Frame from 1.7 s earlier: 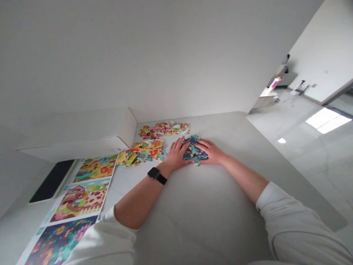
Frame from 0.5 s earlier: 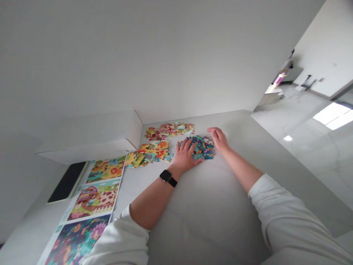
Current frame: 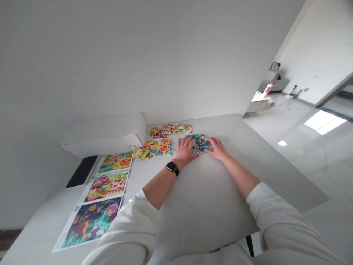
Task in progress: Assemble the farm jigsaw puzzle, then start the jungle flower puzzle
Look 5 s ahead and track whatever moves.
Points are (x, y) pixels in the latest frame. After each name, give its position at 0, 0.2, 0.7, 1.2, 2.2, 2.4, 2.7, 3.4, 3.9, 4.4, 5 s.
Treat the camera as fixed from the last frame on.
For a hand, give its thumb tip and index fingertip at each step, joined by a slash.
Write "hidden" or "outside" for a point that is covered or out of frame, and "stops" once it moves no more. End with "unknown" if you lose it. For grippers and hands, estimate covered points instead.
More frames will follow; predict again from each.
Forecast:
blue puzzle piece with yellow marks: hidden hidden hidden hidden hidden hidden hidden (207, 147) (185, 173) (178, 176) (178, 175)
left hand: (196, 154)/(194, 142) (186, 161)/(188, 152) (170, 176)/(170, 173) (180, 179)/(179, 183) (180, 177)/(180, 181) (180, 177)/(180, 181) (181, 178)/(180, 181) (182, 180)/(181, 182) (181, 178)/(178, 175) (178, 175)/(175, 175) (177, 172)/(174, 175)
right hand: (205, 150)/(206, 140) (214, 143)/(212, 136) (191, 172)/(184, 173) (183, 178)/(180, 179) (184, 166)/(186, 157) (183, 165)/(186, 155) (189, 160)/(190, 153) (207, 147)/(205, 144) (187, 171)/(190, 163) (180, 178)/(183, 176) (185, 177)/(180, 169)

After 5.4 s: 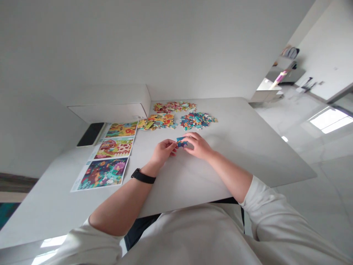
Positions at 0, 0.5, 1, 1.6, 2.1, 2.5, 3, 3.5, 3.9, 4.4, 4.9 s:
blue puzzle piece with yellow marks: (181, 141) (191, 136) stops
dark blue corner puzzle piece: hidden hidden hidden hidden hidden hidden (208, 126) (186, 134) (174, 141) (179, 145) (181, 140)
right hand: (185, 148)/(180, 143) (191, 140)/(189, 136) (194, 138)/(190, 138) (192, 139)/(188, 137) (215, 123)/(213, 121) (208, 128)/(205, 125) (207, 127)/(204, 125) (190, 137)/(187, 130) (182, 148)/(176, 142) (183, 144)/(181, 140) (182, 142)/(186, 139)

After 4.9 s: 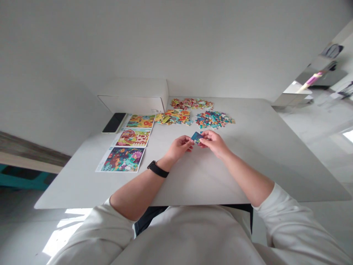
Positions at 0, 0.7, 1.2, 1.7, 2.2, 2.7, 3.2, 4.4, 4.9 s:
dark blue corner puzzle piece: (196, 138) (194, 139) (198, 138) (221, 133) stops
yellow and green puzzle piece: hidden hidden hidden hidden (234, 120) (233, 121) (232, 121) (216, 134) (200, 143)
left hand: (196, 141)/(191, 143) (193, 137)/(189, 141) (194, 139)/(191, 142) (195, 140)/(191, 140) (195, 141)/(192, 142) (171, 124)/(168, 135) (195, 117)/(192, 118) (199, 131)/(199, 136) (199, 142)/(193, 143)
right hand: (197, 140)/(201, 136) (197, 145)/(195, 136) (200, 142)/(196, 138) (222, 136)/(219, 133) (224, 136)/(218, 135) (228, 129)/(225, 127) (233, 124)/(234, 118) (209, 138)/(210, 128) (200, 147)/(201, 138)

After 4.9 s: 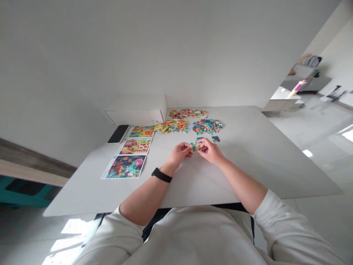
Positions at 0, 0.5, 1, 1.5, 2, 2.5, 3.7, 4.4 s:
yellow and green puzzle piece: (196, 147) (196, 145) (196, 144) (194, 143) (193, 142) (197, 144) (228, 161) (225, 166)
left hand: (195, 146)/(190, 148) (193, 144)/(190, 147) (195, 147)/(191, 147) (193, 145)/(189, 146) (190, 142)/(188, 145) (196, 148)/(192, 150) (213, 174)/(217, 165) (220, 183)/(225, 171)
right hand: (197, 151)/(197, 143) (198, 150)/(198, 142) (198, 149)/(199, 141) (199, 149)/(199, 142) (199, 150)/(198, 142) (199, 149)/(198, 138) (232, 164)/(228, 161) (230, 171)/(227, 167)

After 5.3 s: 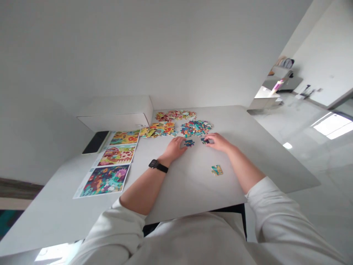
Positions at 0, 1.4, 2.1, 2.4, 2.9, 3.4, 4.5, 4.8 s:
right hand: (207, 144)/(205, 141) (210, 135)/(208, 133) (205, 133)/(205, 130) (202, 135)/(204, 131) (203, 135)/(205, 130) (213, 133)/(211, 131) (211, 129)/(208, 127) (206, 125)/(204, 123)

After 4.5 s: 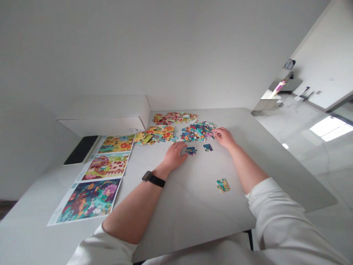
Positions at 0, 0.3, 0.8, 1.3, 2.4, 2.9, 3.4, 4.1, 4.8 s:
red and teal puzzle piece: hidden hidden (195, 130) (203, 125) (174, 168) (178, 167) (177, 166) (177, 170) (165, 177)
left hand: (186, 153)/(187, 146) (186, 153)/(187, 147) (187, 153)/(188, 147) (187, 153)/(188, 145) (172, 167)/(167, 167) (174, 167)/(171, 166) (166, 160)/(164, 162) (177, 172)/(173, 169) (167, 176)/(163, 174)
right hand: (215, 134)/(211, 132) (209, 130)/(207, 127) (196, 135)/(190, 126) (201, 130)/(198, 120) (178, 169)/(179, 168) (180, 170)/(183, 169) (181, 169)/(183, 168) (179, 172)/(182, 171) (183, 170)/(181, 169)

